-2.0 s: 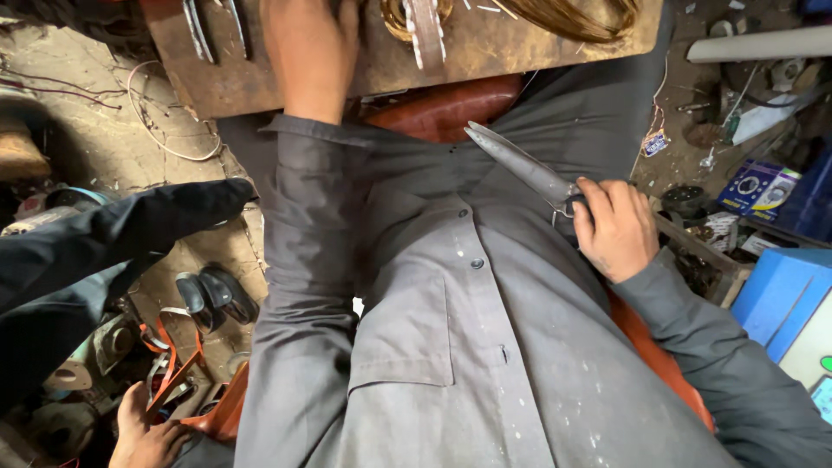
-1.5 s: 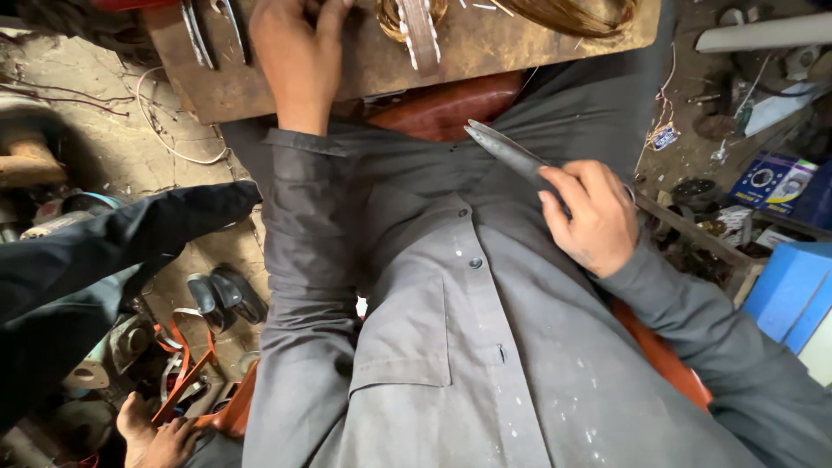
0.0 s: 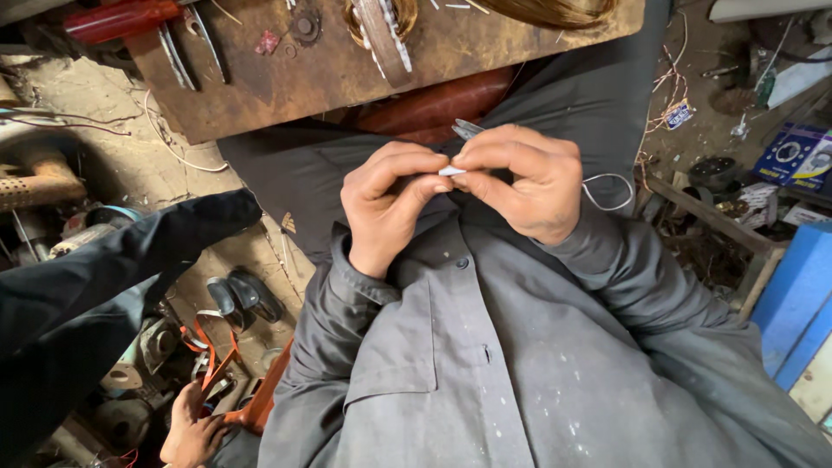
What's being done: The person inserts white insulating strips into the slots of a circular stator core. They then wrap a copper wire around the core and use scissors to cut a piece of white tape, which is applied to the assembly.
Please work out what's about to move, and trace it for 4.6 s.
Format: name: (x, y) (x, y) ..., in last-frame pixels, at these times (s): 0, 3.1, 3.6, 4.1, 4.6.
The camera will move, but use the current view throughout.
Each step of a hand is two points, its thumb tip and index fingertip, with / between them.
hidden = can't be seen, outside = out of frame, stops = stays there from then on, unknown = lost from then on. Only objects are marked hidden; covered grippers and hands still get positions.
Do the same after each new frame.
circular stator core with copper windings: (382, 31) (373, 41) (379, 44) (379, 12) (377, 30)
left hand: (447, 176)/(438, 159) (329, 57)/(321, 36) (348, 62)/(358, 44) (351, 58)/(357, 30) (358, 64)/(367, 20)
right hand: (462, 172)/(467, 157) (424, 42)/(422, 18) (417, 46)/(415, 34) (411, 34)/(410, 20) (407, 51)/(421, 33)

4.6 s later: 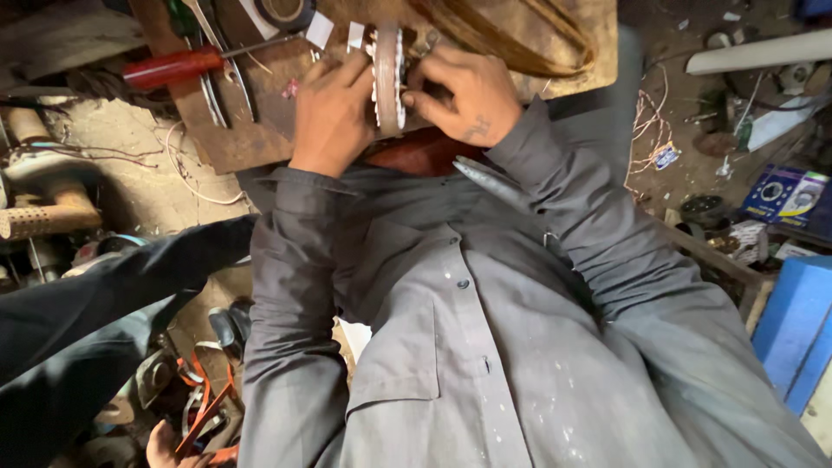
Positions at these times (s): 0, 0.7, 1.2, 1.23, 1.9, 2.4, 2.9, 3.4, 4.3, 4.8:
circular stator core with copper windings: (387, 79) (390, 106) (382, 157) (382, 154) (369, 172) (370, 163) (380, 150) (358, 154) (361, 149) (351, 148)
left hand: (370, 107)/(379, 70) (373, 110)/(388, 74) (374, 140)/(381, 122) (374, 139)/(380, 122) (378, 133)/(383, 115) (386, 146)/(396, 110) (396, 139)/(391, 108) (398, 144)/(387, 107) (403, 135)/(386, 100) (405, 136)/(386, 96)
right hand: (413, 97)/(426, 82) (424, 101)/(419, 83) (418, 138)/(423, 123) (418, 136)/(425, 121) (422, 127)/(417, 121) (426, 115)/(425, 91) (436, 104)/(436, 93) (434, 114)/(424, 102) (443, 93)/(432, 79) (435, 114)/(429, 102)

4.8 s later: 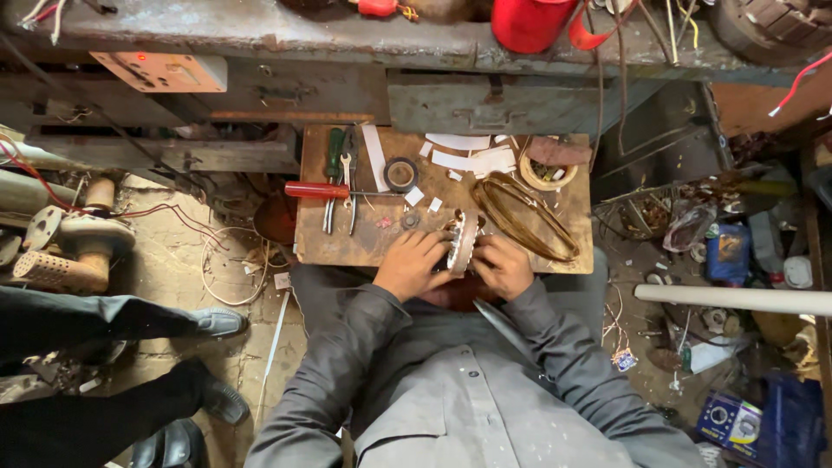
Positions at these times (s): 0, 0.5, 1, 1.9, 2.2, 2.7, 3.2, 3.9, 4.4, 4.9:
small white insulating strip: (435, 204) (435, 204) (435, 204) (435, 204) hidden hidden hidden (483, 299) (498, 260) hidden
left hand: (453, 274)/(448, 245) (453, 275)/(454, 249) (458, 282)/(449, 245) (437, 206)/(431, 175) (427, 198)/(433, 188) (422, 200)/(427, 200) (438, 249)/(440, 243) (476, 300)/(480, 289) (463, 266)/(441, 243) (458, 274)/(446, 244)
right hand: (474, 266)/(473, 257) (475, 266)/(471, 257) (474, 262)/(471, 251) (493, 213)/(488, 195) (487, 258)/(485, 243) (495, 282)/(493, 269) (485, 290)/(488, 278) (485, 311)/(492, 292) (503, 264)/(506, 258) (474, 252)/(473, 243)

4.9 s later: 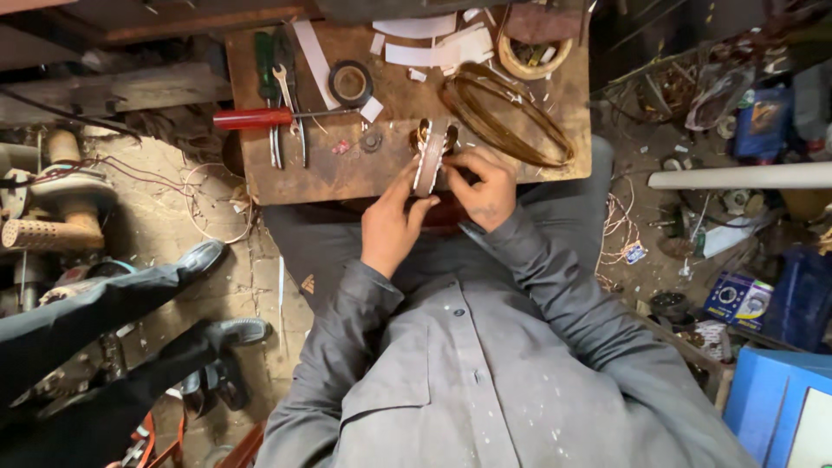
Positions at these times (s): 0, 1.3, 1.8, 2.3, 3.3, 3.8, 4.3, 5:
circular stator core with copper windings: (432, 156) (431, 151) (428, 148) (436, 148) (435, 145) (443, 140) (439, 143) (455, 137)
left hand: (434, 199)/(417, 164) (432, 203)/(414, 176) (428, 199)/(413, 171) (431, 198)/(417, 168) (441, 198)/(420, 169) (440, 185)/(430, 161) (448, 184)/(431, 168) (421, 181)/(434, 159)
right hand: (451, 170)/(449, 160) (451, 174)/(453, 161) (454, 180)/(445, 163) (456, 174)/(446, 158) (447, 181)/(449, 153) (460, 147)/(444, 143) (464, 142)/(447, 140) (482, 116)/(458, 129)

